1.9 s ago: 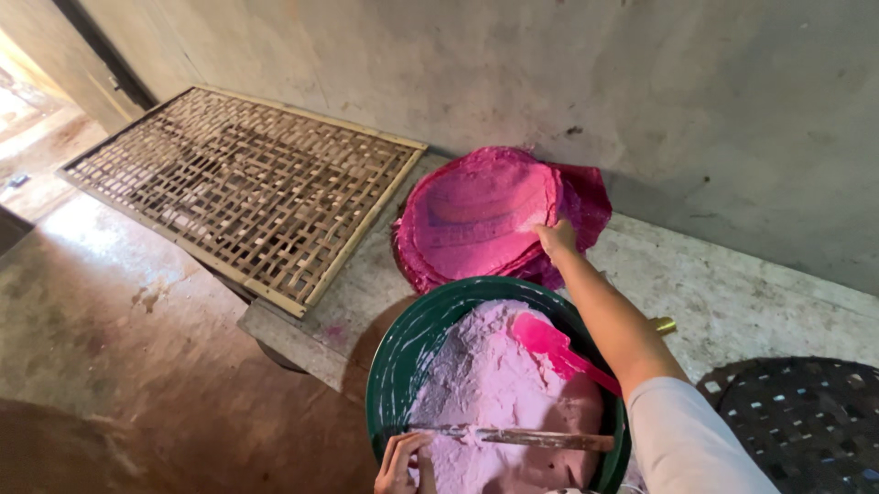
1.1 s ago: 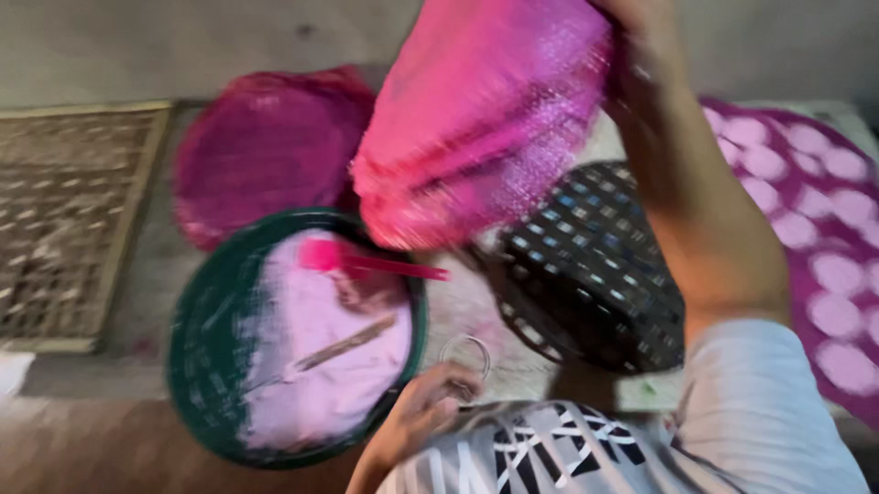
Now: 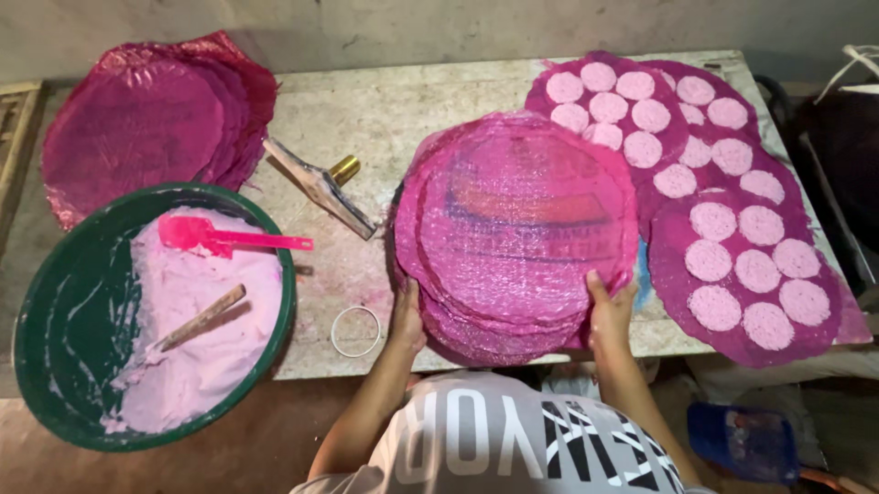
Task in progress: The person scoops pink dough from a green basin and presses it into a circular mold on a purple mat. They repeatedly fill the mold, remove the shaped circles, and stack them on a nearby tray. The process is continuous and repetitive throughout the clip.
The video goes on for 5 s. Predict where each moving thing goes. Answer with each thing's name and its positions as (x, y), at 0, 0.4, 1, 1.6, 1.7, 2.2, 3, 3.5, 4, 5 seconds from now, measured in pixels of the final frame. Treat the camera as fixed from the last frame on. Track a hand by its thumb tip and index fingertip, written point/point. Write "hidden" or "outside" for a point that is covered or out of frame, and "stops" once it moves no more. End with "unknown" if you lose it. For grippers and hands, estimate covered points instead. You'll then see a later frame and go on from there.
stack of round pink mesh mats: (516, 233) (503, 231) (497, 223) (431, 129) (439, 154) (462, 230) (435, 210) stops
white ring mold: (356, 331) (356, 331) (356, 331) (356, 331) (356, 331) (356, 331) (340, 322) (372, 283) (398, 241) (398, 241)
wooden press body with brass barrel: (327, 182) (327, 182) (327, 182) (327, 182) (327, 182) (327, 182) (290, 161) (377, 36) (412, 283) (106, 404)
wooden press plunger: (313, 189) (313, 189) (313, 189) (313, 189) (313, 189) (313, 189) (277, 161) (393, 42) (424, 270) (218, 369)
left hand: (411, 277)/(415, 262) (397, 268)/(408, 259) (402, 267)/(419, 256) (335, 206)/(350, 194) (345, 234)/(358, 222) (380, 306)/(382, 285) (317, 321)/(312, 316) (344, 280)/(337, 275) (433, 299)/(429, 247) (173, 406)/(198, 393)
right hand: (589, 273)/(624, 261) (561, 277)/(559, 269) (605, 267)/(579, 251) (469, 206)/(460, 198) (497, 206)/(484, 198) (574, 242)/(587, 229) (289, 176)/(313, 174) (421, 50)/(386, 54) (468, 310)/(465, 279) (279, 350)/(287, 323)

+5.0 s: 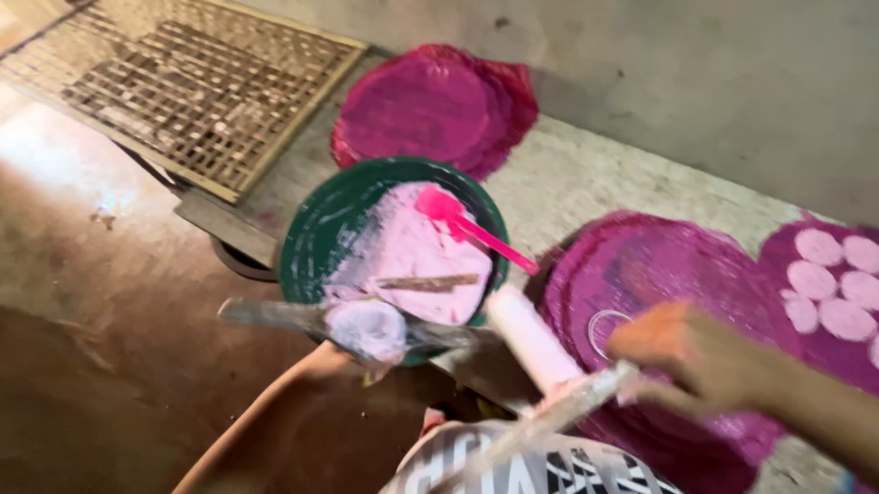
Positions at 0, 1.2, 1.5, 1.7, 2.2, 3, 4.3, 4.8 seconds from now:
wooden press body with brass barrel: (364, 329) (291, 260) (285, 253) (269, 229) (349, 224) (297, 223) (318, 212) (345, 261)
wooden press plunger: (549, 384) (260, 182) (253, 176) (246, 156) (351, 148) (297, 149) (318, 125) (364, 201)
wooden-handled dough knife: (419, 284) (385, 263) (377, 259) (392, 256) (458, 189) (450, 219) (446, 225) (429, 245)
left hand: (405, 362)/(418, 360) (313, 247)/(299, 234) (306, 240)/(292, 225) (288, 219)/(268, 200) (365, 226)/(350, 179) (342, 216)/(329, 193) (321, 194)/(284, 147) (365, 261)/(364, 238)
right hand: (610, 401)/(605, 373) (392, 228)/(384, 228) (406, 267)/(382, 266) (429, 257)/(410, 251) (443, 206)/(413, 201) (465, 237)/(434, 204) (456, 248)/(443, 231) (381, 267)/(380, 247)

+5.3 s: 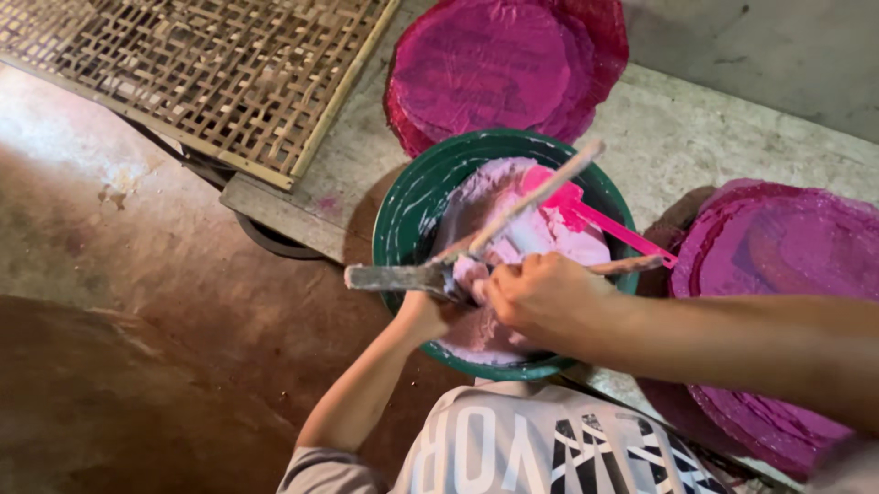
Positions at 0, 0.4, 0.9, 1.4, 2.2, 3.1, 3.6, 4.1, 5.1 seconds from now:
wooden press body with brass barrel: (450, 279) (446, 265) (423, 227) (408, 219) (665, 380) outside (846, 321) (793, 308) (796, 324)
wooden press plunger: (497, 228) (501, 198) (444, 135) (419, 128) outside outside outside (826, 282) (835, 301)
wooden-handled dough knife: (570, 274) (580, 264) (482, 228) (486, 260) (478, 264) stops
left hand: (463, 267)/(465, 254) (471, 274)/(470, 225) (433, 214)/(405, 174) (426, 214)/(400, 173) (679, 415)/(702, 367) (867, 269)/outside (782, 218)/(806, 192) (707, 199)/(725, 190) (727, 214)/(753, 208)
right hand: (509, 300)/(496, 280) (535, 290)/(528, 266) (528, 282)/(499, 225) (523, 281)/(508, 252) outside outside outside outside/(840, 369) outside/(851, 389)

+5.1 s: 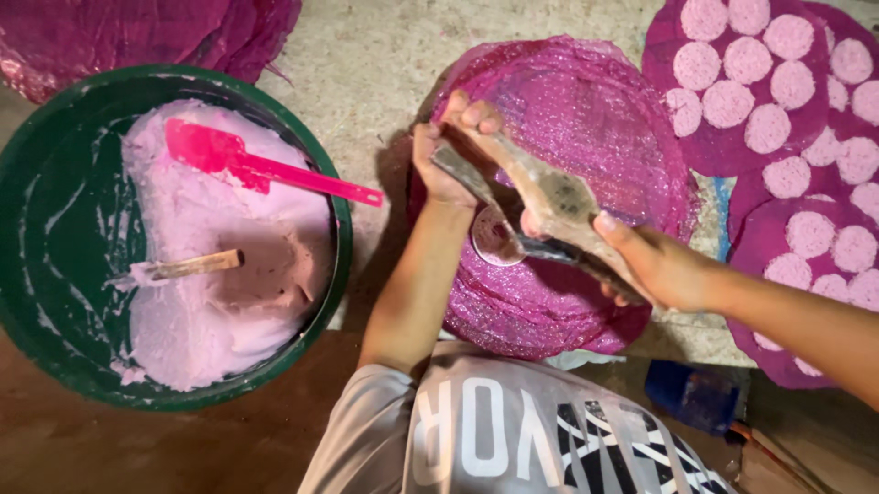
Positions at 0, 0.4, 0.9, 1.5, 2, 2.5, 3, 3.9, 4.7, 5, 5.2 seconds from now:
stack of round pink mesh mats: (552, 199) (552, 199) (552, 199) (559, 229) (574, 215) (588, 228) stops
white ring mold: (499, 236) (499, 236) (515, 259) (558, 202) (558, 202) (534, 237) (526, 236) (526, 236) (526, 236) (521, 239) (518, 234)
wooden press body with brass barrel: (526, 233) (523, 212) (609, 215) (735, 278) (746, 256) (679, 239) (537, 227) (517, 219) (525, 206) (605, 202) (670, 216)
wooden press plunger: (556, 196) (557, 181) (685, 260) (795, 321) (810, 299) (728, 276) (566, 192) (538, 193) (549, 185) (661, 214) (723, 228)
left hand: (431, 122)/(454, 106) (428, 102)/(454, 89) (506, 278)/(502, 185) (467, 194)/(429, 142) (502, 265)/(507, 218) (519, 268)/(527, 224) (415, 114)/(456, 127) (401, 117)/(433, 133) (423, 109)/(455, 124) (514, 257)/(516, 175) (512, 268)/(518, 184)
right hand: (602, 216)/(593, 273) (599, 208)/(588, 254) (706, 342)/(629, 256) (776, 395)/(703, 316) (794, 375)/(709, 291) (745, 340)/(661, 284) (618, 207)/(630, 267) (577, 214)/(574, 234) (594, 197)/(581, 210) (699, 272)/(626, 260) (736, 296)/(650, 277)

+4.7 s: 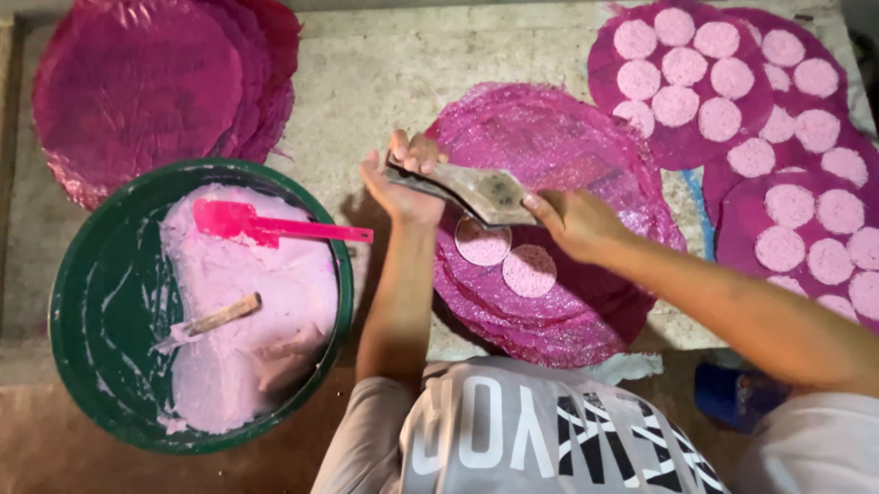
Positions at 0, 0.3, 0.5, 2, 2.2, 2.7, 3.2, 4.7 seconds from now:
white ring mold: (482, 237) (481, 243) (483, 241) (476, 177) stops
wooden press body with brass barrel: (477, 213) (539, 196) (599, 198) (292, 379) (344, 360) (45, 436) (44, 449) (64, 361)
wooden press plunger: (492, 192) (587, 196) (644, 199) (579, 361) (386, 323) outside (73, 336) (14, 260)
wooden-handled dough knife: (213, 320) (213, 320) (213, 320) (213, 320) (213, 320) (202, 326) (63, 292) (238, 282)
left hand: (375, 150)/(403, 157) (480, 260)/(468, 191) (487, 274)/(475, 199) (326, 402)/(345, 373) (333, 390)/(363, 353) (85, 423)/(82, 391) (90, 455)/(88, 423) (104, 375)/(111, 340)
right hand: (531, 195)/(533, 211) (624, 236)/(575, 244) (667, 253)/(601, 255) (634, 331)/(627, 305) (423, 217)/(409, 227) (253, 329)/(236, 303) (146, 285)/(66, 269) (284, 285)/(236, 272)

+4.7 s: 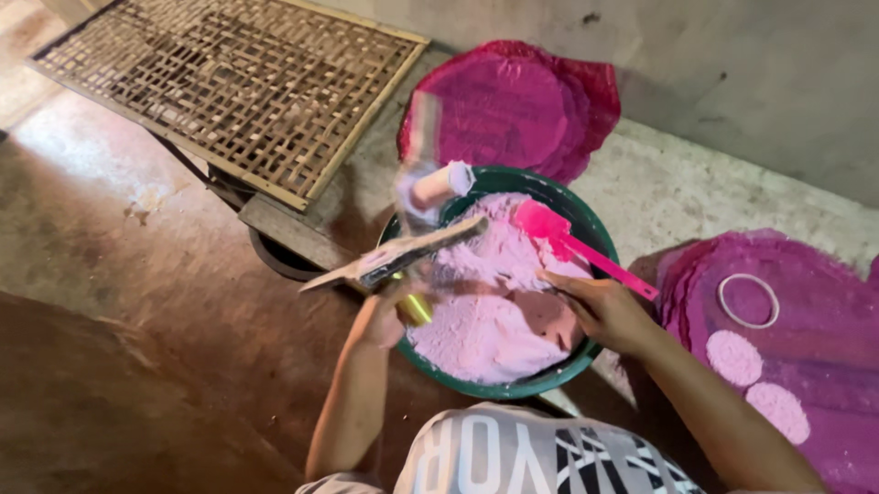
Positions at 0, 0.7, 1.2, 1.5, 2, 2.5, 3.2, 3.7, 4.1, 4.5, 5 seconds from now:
wooden press body with brass barrel: (396, 263) (407, 265) (402, 257) (409, 253) (418, 240) (455, 286) (349, 284) (385, 273) (446, 297) (409, 303) (410, 302)
wooden press plunger: (426, 189) (431, 207) (417, 194) (426, 193) (428, 180) (493, 214) (367, 214) (408, 207) (488, 235) (453, 245) (454, 237)
wooden-handled dough knife: (543, 281) (536, 268) (511, 295) (510, 313) (502, 299) (536, 289) (519, 301) (527, 358) (570, 275) (590, 303) (595, 301)
left hand: (414, 288)/(421, 268) (433, 257)/(423, 233) (428, 261)/(424, 247) (433, 244)/(432, 245) (429, 242)/(400, 200) (442, 255)/(436, 212) (382, 274)/(360, 245) (399, 261)/(376, 228) (468, 303)/(458, 258) (443, 296)/(447, 269) (440, 294)/(424, 249)
right hand: (566, 303)/(543, 274) (596, 306)/(550, 258) (542, 322)/(526, 321) (533, 328)/(530, 346) (535, 315)/(511, 290) (562, 303)/(549, 293) (547, 315)/(522, 295) (571, 373)/(540, 356) (542, 299)/(528, 285) (588, 331)/(565, 312) (572, 317)/(559, 299)

